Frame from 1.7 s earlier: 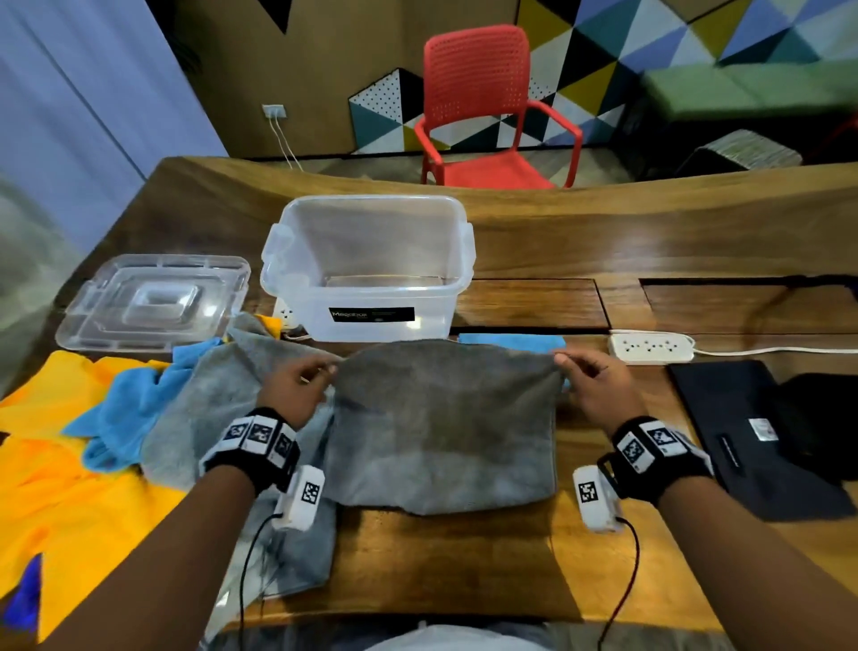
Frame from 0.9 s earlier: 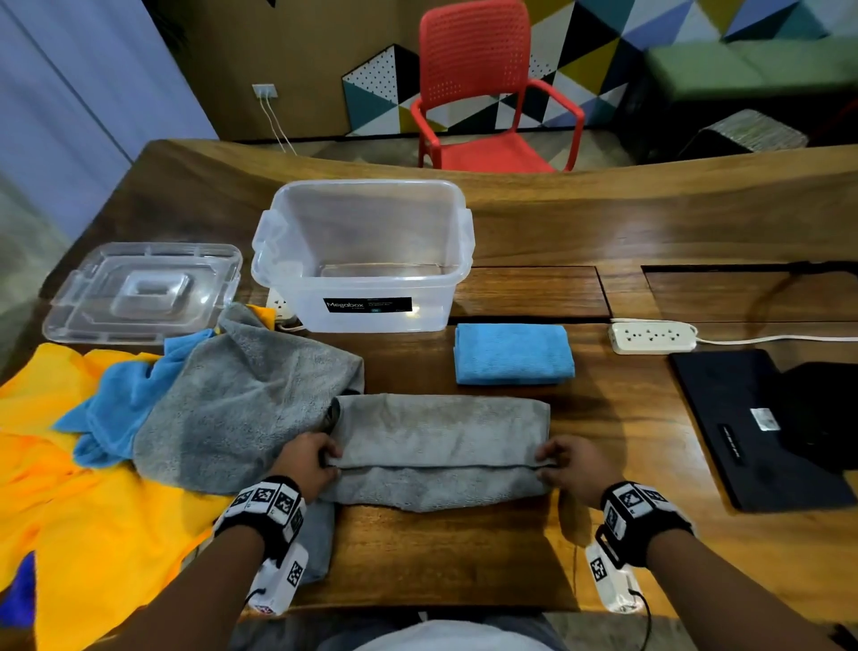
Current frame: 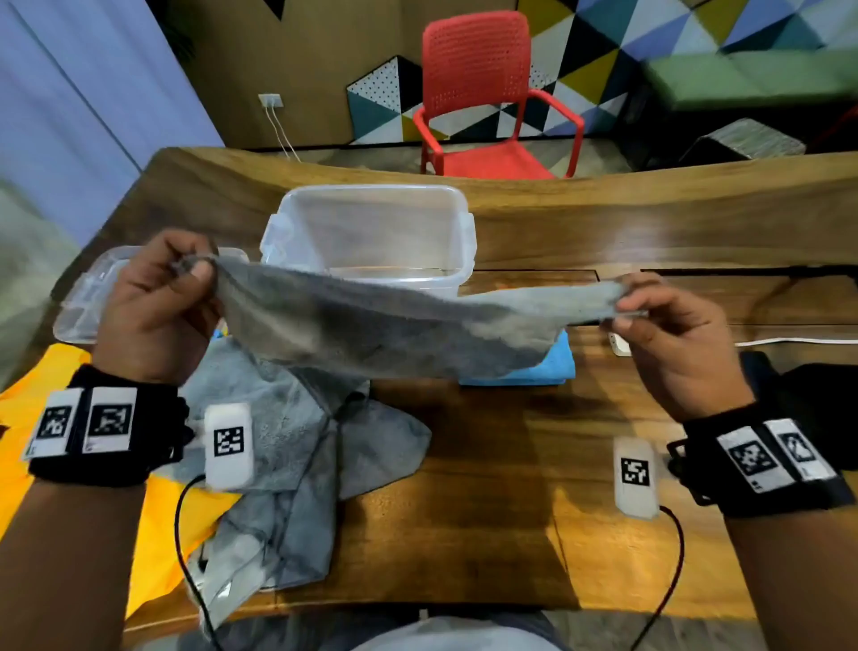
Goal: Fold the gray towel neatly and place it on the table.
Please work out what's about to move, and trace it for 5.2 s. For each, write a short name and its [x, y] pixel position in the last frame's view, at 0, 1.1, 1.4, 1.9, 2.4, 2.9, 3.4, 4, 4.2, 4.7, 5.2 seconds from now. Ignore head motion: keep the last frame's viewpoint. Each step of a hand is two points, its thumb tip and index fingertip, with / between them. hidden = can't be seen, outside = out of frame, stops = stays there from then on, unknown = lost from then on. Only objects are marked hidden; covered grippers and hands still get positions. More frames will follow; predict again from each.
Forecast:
gray towel: [409, 326] [416, 479] [424, 481] [422, 478] [422, 475] [423, 475] [422, 475] [427, 475] [425, 477] [422, 488] [424, 495]
left hand: [215, 261]/[208, 256] [305, 509]/[302, 518] [318, 517]/[312, 524] [316, 499]/[302, 512] [320, 497]/[303, 508] [321, 499]/[303, 506] [341, 398]/[345, 393] [361, 424]/[361, 407] [348, 432]/[348, 413] [321, 446]/[335, 434] [301, 465]/[329, 464]
right hand: [621, 322]/[625, 303] [523, 482]/[520, 492] [539, 505]/[536, 510] [539, 495]/[540, 501] [529, 486]/[541, 493] [528, 485]/[539, 491] [511, 413]/[527, 400] [531, 406]/[524, 395] [535, 409]/[527, 408] [529, 409]/[528, 416] [535, 452]/[532, 441]

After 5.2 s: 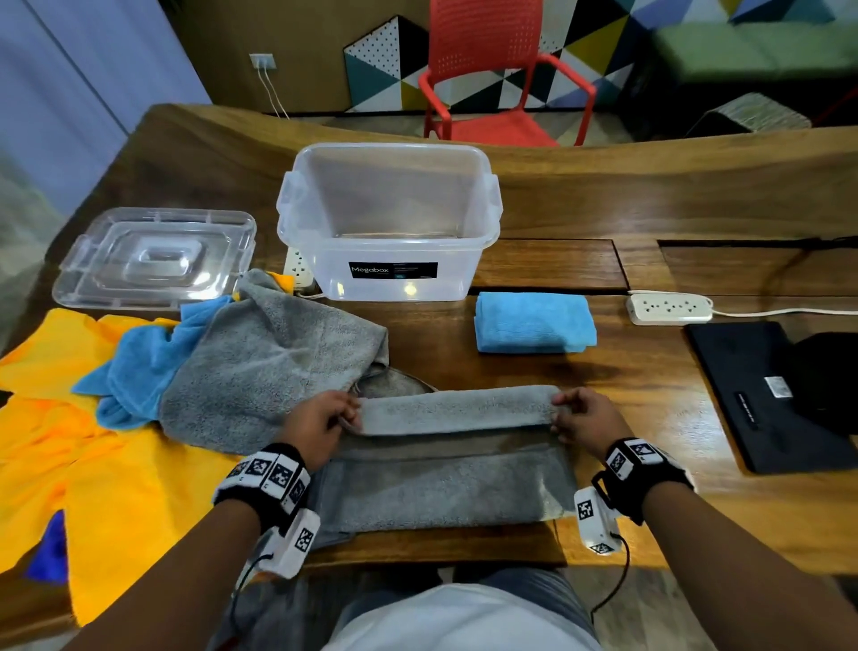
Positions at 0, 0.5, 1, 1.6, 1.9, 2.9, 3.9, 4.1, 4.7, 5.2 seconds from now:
gray towel: [449, 459] [450, 461] [456, 459] [489, 443] [489, 443] [491, 444] [484, 443] stops
left hand: [325, 429]/[354, 428] [330, 450]/[346, 453] [349, 453]/[366, 452] [394, 412]/[387, 380] [386, 390]/[384, 381] [399, 382]/[394, 373] [388, 392]/[388, 366] [386, 394]/[377, 375] [369, 422]/[368, 401] [404, 396]/[398, 371]
right hand: [557, 417]/[555, 407] [554, 449]/[561, 423] [538, 451]/[548, 447] [594, 445]/[610, 440] [583, 432]/[592, 434] [581, 436]/[585, 437] [582, 436]/[583, 434] [580, 434]/[582, 435] [587, 445]/[596, 451] [560, 423]/[586, 383]

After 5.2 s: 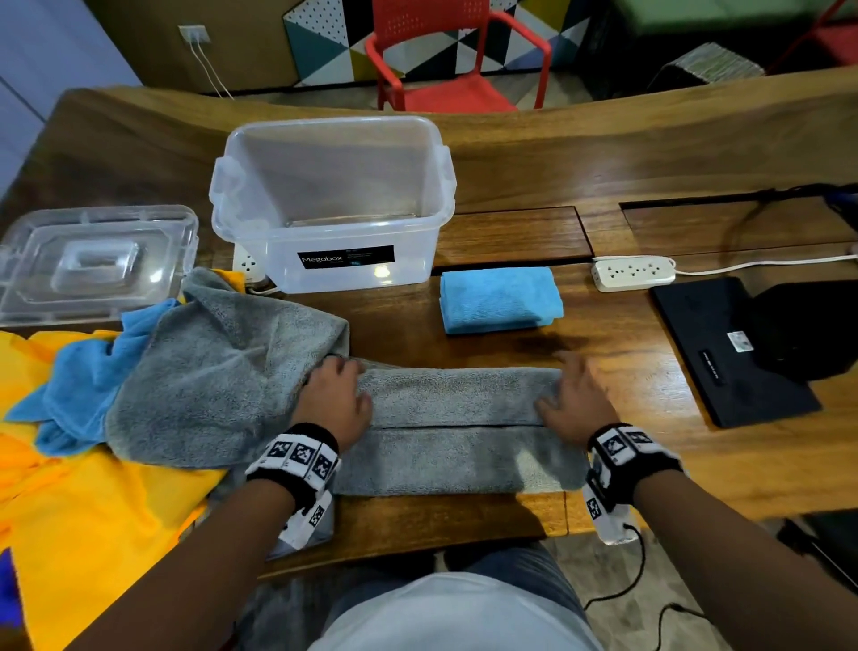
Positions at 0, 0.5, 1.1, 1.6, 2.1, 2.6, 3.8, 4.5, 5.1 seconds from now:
gray towel: [456, 430] [451, 429] [456, 429] [484, 431] [485, 443] [476, 445] [464, 374] [464, 376] [459, 408]
left hand: [370, 389]/[362, 364] [407, 437]/[382, 378] [395, 383]/[387, 357] [400, 412]/[408, 370] [424, 425]/[413, 404] [399, 435]/[395, 416] [352, 430]/[366, 404] [409, 466]/[420, 447] [406, 459]/[400, 469]
right hand: [531, 399]/[555, 357] [490, 459]/[514, 373] [498, 473]/[485, 402] [546, 434]/[529, 389] [542, 402]/[564, 366] [554, 399]/[564, 377] [487, 471]/[473, 433] [508, 487]/[490, 465] [504, 499]/[497, 453]

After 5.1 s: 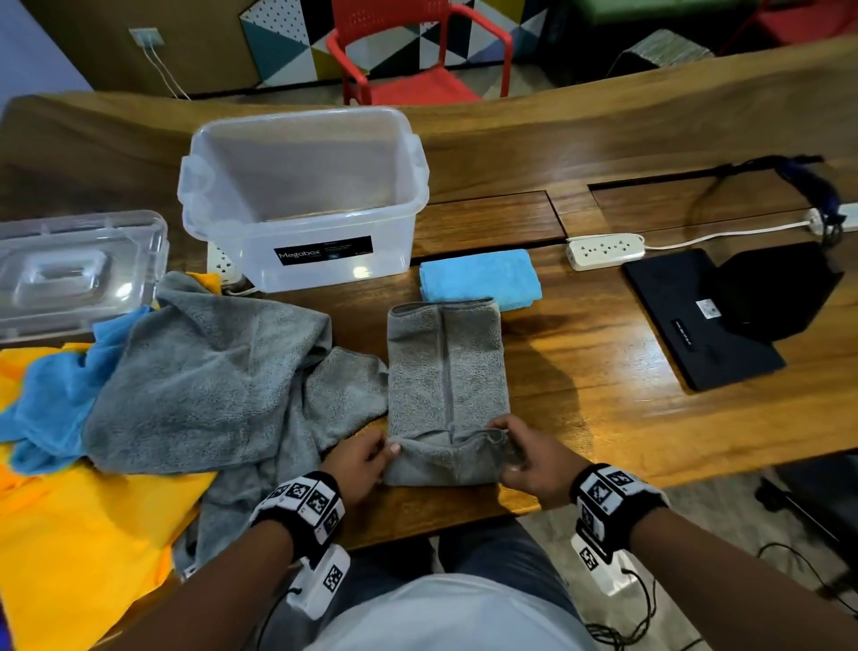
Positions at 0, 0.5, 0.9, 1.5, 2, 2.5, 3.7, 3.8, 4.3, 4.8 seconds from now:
left hand: [399, 446]/[394, 456] [411, 422]/[398, 432] [409, 415]/[392, 427] [398, 421]/[385, 420] [434, 457]/[437, 407] [391, 490]/[413, 438] [408, 426]/[405, 406] [402, 423]/[403, 403] [401, 413]/[397, 395] [429, 426]/[430, 398]
right hand: [497, 476]/[488, 432] [492, 424]/[492, 414] [488, 420]/[494, 415] [488, 415]/[492, 404] [461, 471]/[450, 413] [509, 473]/[477, 424] [501, 422]/[497, 407] [503, 416]/[500, 406] [500, 413]/[506, 398] [474, 465]/[450, 411]

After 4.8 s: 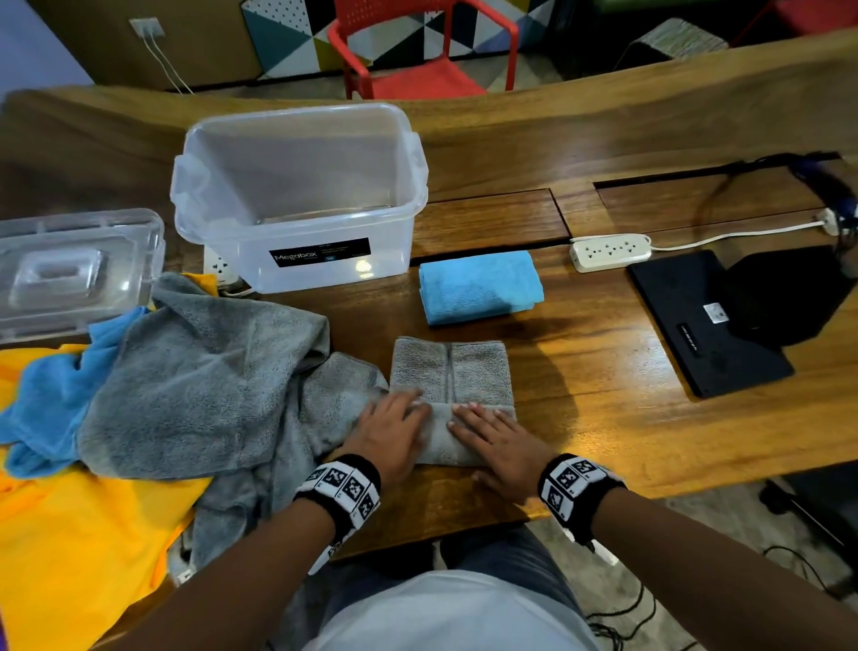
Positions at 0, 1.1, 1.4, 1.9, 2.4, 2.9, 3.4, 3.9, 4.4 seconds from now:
left hand: [426, 432]/[427, 403] [390, 395]/[394, 396] [413, 402]/[409, 362] [415, 373]/[405, 372] [414, 360]/[396, 359] [415, 357]/[397, 346] [445, 403]/[442, 358] [420, 397]/[421, 356] [421, 410]/[431, 366]
right hand: [471, 472]/[448, 417] [505, 408]/[502, 396] [505, 386]/[504, 377] [499, 380]/[506, 377] [497, 373]/[512, 360] [455, 407]/[448, 364] [466, 410]/[471, 362] [487, 410]/[485, 363] [508, 396]/[493, 365]

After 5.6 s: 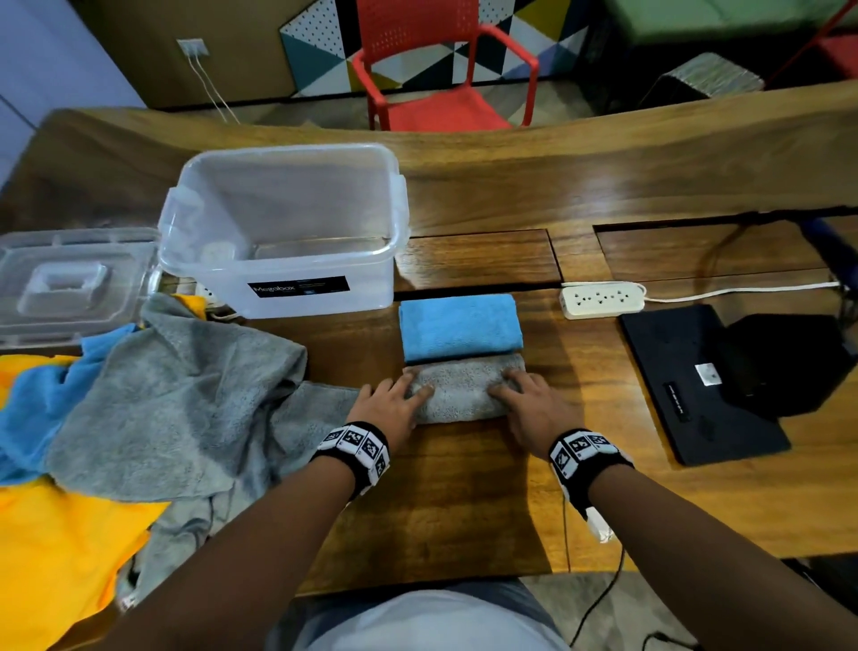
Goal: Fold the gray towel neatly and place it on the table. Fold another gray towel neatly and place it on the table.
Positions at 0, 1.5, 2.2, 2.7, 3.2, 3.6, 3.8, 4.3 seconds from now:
gray towel: [464, 388] [360, 435] stops
gray towel: [261, 470] [209, 516] [152, 507] [143, 522] [89, 514] [33, 507] [10, 501] [63, 429]
left hand: [415, 418]/[431, 379] [275, 469]/[280, 444] [229, 452]/[239, 419] [229, 394]/[236, 386] [165, 358]/[174, 331] [75, 310]/[90, 297] [88, 289]/[79, 290] [103, 320]/[112, 296]
right hand: [509, 411]/[490, 383] [315, 442]/[318, 434] [231, 420]/[237, 378] [258, 368]/[243, 364] [136, 325]/[157, 300] [120, 301]/[122, 270] [131, 301]/[139, 278] [207, 206]/[167, 177]

